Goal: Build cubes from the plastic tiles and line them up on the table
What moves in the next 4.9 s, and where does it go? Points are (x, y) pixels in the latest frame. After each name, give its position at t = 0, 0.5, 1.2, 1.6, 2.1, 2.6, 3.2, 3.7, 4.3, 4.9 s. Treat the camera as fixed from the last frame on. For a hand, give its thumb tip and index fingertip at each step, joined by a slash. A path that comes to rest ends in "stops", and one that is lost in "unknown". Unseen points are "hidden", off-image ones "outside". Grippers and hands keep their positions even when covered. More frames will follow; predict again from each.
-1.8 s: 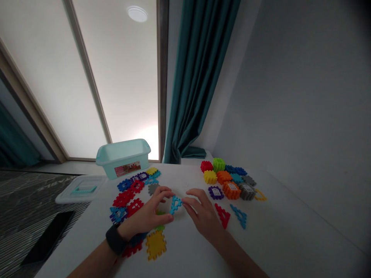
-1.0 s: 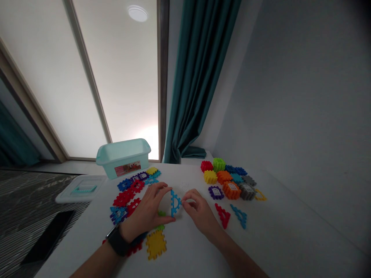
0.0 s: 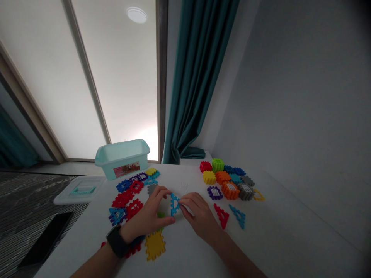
light blue triangular tile: (174, 204) (176, 202) (175, 204) (174, 203) (183, 203) (225, 211) (241, 214) stops
left hand: (172, 219)/(174, 197) (170, 214)/(172, 187) (170, 217)/(173, 192) (169, 217)/(173, 191) (177, 220)/(180, 192) (206, 223)/(208, 210) (224, 234)/(221, 211) (223, 232)/(222, 212) stops
right hand: (183, 206)/(177, 207) (182, 202)/(180, 201) (180, 206)/(177, 200) (179, 212)/(174, 203) (188, 212)/(181, 203) (229, 216)/(223, 210) (246, 221)/(240, 215) (244, 222)/(239, 218) stops

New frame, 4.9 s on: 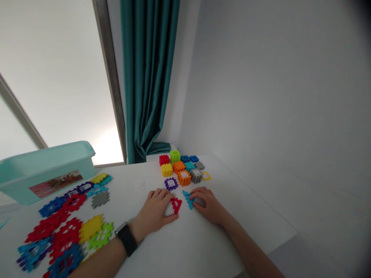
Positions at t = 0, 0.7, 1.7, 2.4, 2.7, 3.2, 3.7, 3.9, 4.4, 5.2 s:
red square window tile: (67, 232) (67, 232) (67, 232) (69, 232) (69, 232) (71, 232) (102, 217) (110, 206) (118, 202) (110, 208)
red square window tile: outside outside outside outside outside outside (67, 276) (89, 253) (98, 237) (95, 239)
dark blue square tile: (66, 261) (66, 261) (66, 261) (66, 261) (66, 261) (56, 270) (98, 238) (112, 221) (117, 212) (119, 213)
red square tile: outside outside outside outside outside outside (92, 253) (110, 233) (112, 225) (112, 227)
yellow square tile: (91, 228) (91, 228) (91, 228) (91, 228) (91, 228) (84, 229) (115, 208) (128, 197) (127, 192) (125, 195)
lime green square tile: (101, 236) (101, 236) (101, 236) (101, 236) (101, 236) (86, 247) (118, 222) (128, 209) hidden hidden
yellow square tile: (96, 267) (96, 267) (96, 267) (96, 267) (96, 267) (90, 265) (120, 238) (131, 223) hidden hidden
left hand: (176, 217)/(176, 202) (175, 218)/(175, 199) (155, 210)/(158, 202) (97, 214)/(103, 207) (93, 219)/(101, 212) outside/(68, 236) (98, 257)/(105, 220) (115, 234)/(117, 208) (113, 217)/(116, 204) (102, 220)/(104, 214)
right hand: (193, 204)/(189, 202) (194, 204)/(189, 201) (176, 204)/(171, 204) (120, 221)/(113, 224) (116, 225)/(109, 223) outside/(68, 245) (119, 237)/(109, 220) (133, 217)/(124, 206) (124, 214)/(116, 208) (126, 218)/(120, 211)

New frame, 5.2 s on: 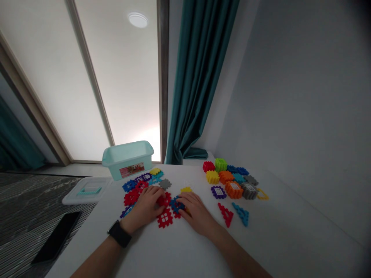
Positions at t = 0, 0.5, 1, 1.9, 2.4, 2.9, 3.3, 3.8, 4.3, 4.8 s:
red square window tile: (164, 199) (169, 200) (176, 201) (175, 199) (176, 200) (175, 199) (177, 199) (175, 199) (174, 206) (175, 206)
left hand: (162, 207)/(164, 202) (167, 207)/(169, 201) (169, 212)/(173, 190) (168, 209)/(170, 191) (168, 210)/(171, 191) (169, 210)/(172, 192) (173, 207)/(173, 197) (167, 194)/(167, 201) (169, 199)/(166, 207) (168, 201)/(170, 202)
right hand: (180, 212)/(175, 204) (181, 211)/(176, 196) (182, 209)/(178, 200) (185, 206)/(180, 202) (186, 206)/(180, 203) (184, 208)/(178, 205) (187, 203)/(183, 203) (183, 204)/(183, 199) (182, 214)/(173, 204) (178, 216)/(175, 205)

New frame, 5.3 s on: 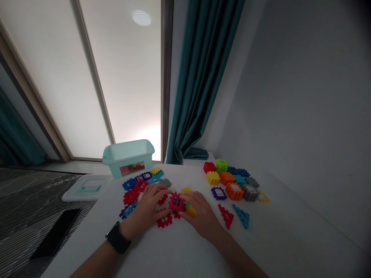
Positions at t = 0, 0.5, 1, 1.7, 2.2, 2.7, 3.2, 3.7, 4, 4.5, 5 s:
left hand: (169, 209)/(171, 194) (167, 202)/(170, 198) (165, 202)/(171, 200) (168, 211)/(171, 196) (168, 212)/(172, 196) (171, 201)/(169, 209) (172, 202)/(172, 206) (172, 208)/(174, 198) (173, 210)/(174, 199) (170, 211)/(172, 194) (170, 208)/(174, 195)
right hand: (181, 211)/(179, 200) (184, 207)/(178, 205) (182, 215)/(175, 203) (183, 211)/(178, 202) (184, 208)/(179, 205) (183, 202)/(186, 210) (186, 203)/(183, 206) (185, 207)/(180, 204) (183, 210)/(180, 202) (183, 209)/(180, 199) (185, 209)/(180, 198)

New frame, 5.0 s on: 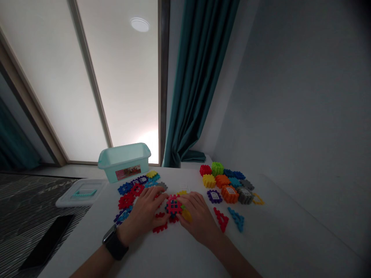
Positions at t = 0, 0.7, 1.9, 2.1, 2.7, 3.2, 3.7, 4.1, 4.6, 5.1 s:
red square window tile: (174, 205) (196, 175) (206, 167) stops
left hand: (165, 213)/(169, 199) (193, 183)/(192, 174) (204, 170)/(203, 165) (204, 170)/(202, 165) (205, 171)/(203, 166) (204, 171)/(203, 166) (203, 171)/(201, 166) (197, 177)/(198, 173) (178, 196)/(182, 194) (166, 205)/(170, 202)
right hand: (180, 212)/(175, 202) (222, 190)/(217, 182) (235, 192)/(231, 183) (235, 192)/(231, 183) (234, 192)/(230, 183) (233, 192)/(229, 184) (232, 192)/(228, 185) (223, 196)/(216, 188) (207, 199)/(201, 196) (185, 202)/(184, 201)

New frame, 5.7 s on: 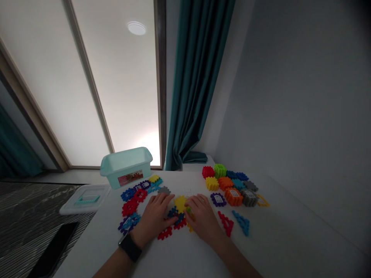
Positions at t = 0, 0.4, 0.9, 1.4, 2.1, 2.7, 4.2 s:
yellow square tile: (180, 204) (179, 204) (177, 207) (178, 210) (181, 207) (178, 207) (177, 215)
left hand: (174, 217)/(175, 198) (171, 215)/(175, 200) (167, 216)/(176, 200) (174, 216)/(177, 212) (174, 216)/(175, 201) (171, 215)/(174, 201) (168, 213)/(173, 209)
right hand: (188, 209)/(185, 209) (187, 212)/(183, 207) (189, 218)/(179, 208) (187, 211)/(182, 211) (187, 207)/(182, 197) (187, 217)/(179, 202) (188, 222)/(176, 209)

